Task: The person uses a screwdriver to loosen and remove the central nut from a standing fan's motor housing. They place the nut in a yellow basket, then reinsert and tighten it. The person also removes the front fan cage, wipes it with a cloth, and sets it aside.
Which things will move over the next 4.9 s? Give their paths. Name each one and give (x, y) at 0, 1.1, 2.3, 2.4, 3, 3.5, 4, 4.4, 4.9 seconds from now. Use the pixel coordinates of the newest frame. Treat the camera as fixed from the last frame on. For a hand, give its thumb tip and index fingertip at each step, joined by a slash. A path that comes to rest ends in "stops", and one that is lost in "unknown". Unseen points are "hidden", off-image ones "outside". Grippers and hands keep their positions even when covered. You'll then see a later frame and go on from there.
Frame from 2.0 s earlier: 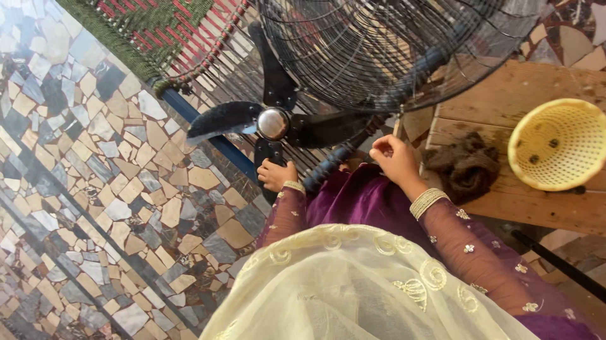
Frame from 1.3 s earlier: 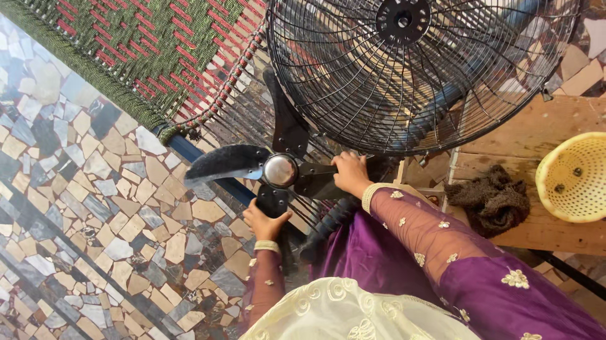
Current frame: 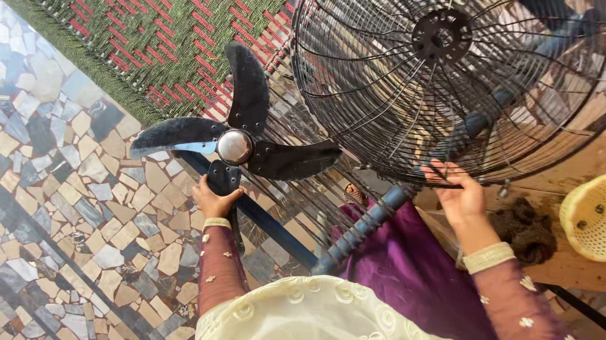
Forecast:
black four-blade fan propeller: (234, 146) (279, 143) (315, 78) (313, 84) (271, 110) (211, 121) (222, 113) (324, 102) (324, 102)
wire fan cage with perforated ring hub: (442, 40) (567, 37) (473, 84) (464, 88) (491, 59) (456, 54) (430, 68) (419, 72) (398, 51)
wire fan cage with small solid hub: (426, 61) (426, 61) (328, 74) (327, 81) (272, 118) (209, 126) (216, 117) (284, 112) (284, 112)
left hand: (241, 190)/(204, 175) (279, 183)/(250, 154) (283, 144)/(286, 150) (278, 151)/(284, 158) (220, 189)/(230, 188) (203, 217)/(215, 210) (263, 197)/(271, 197) (344, 175)/(344, 162) (331, 183)/(319, 155)
right hand: (448, 177)/(441, 163) (578, 256)/(555, 230) (466, 284)/(453, 260) (471, 277)/(458, 259) (513, 265)/(499, 243) (528, 219)/(495, 206) (486, 197)/(476, 190) (456, 196)/(446, 191) (486, 194)/(486, 190)

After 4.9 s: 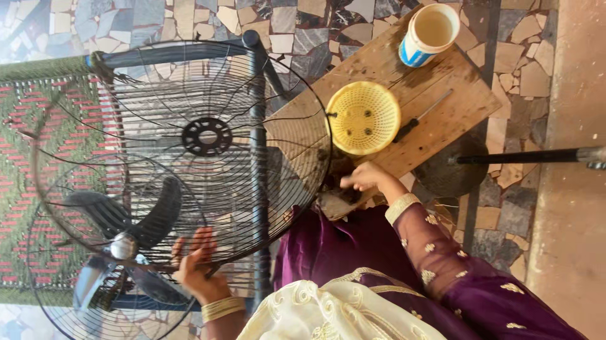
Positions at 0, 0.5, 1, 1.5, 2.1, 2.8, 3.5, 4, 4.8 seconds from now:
wire fan cage with perforated ring hub: (204, 138) (201, 101) (274, 87) (266, 94) (252, 117) (283, 106) (288, 99) (277, 99) (276, 92)
yellow plastic basket: (363, 118) (359, 116) (377, 111) (377, 111) (391, 141) stops
dark brown cloth: (336, 181) (336, 181) (336, 181) (336, 181) (336, 181) (317, 202) (301, 139) (292, 146) (293, 130)
left hand: (197, 252)/(183, 236) (126, 263)/(94, 224) (172, 222)/(133, 115) (139, 134)/(106, 42) (107, 121)/(104, 12) (211, 148)/(156, 26) (217, 147)/(165, 57) (207, 151)/(169, 60) (207, 150)/(169, 61)
right hand: (342, 182)/(347, 176) (372, 140)/(374, 141) (384, 137)/(385, 139) (389, 131)/(389, 132) (352, 152)/(358, 157) (307, 219)/(304, 206) (343, 110)/(348, 100) (292, 118)/(295, 103) (294, 115)/(293, 92)

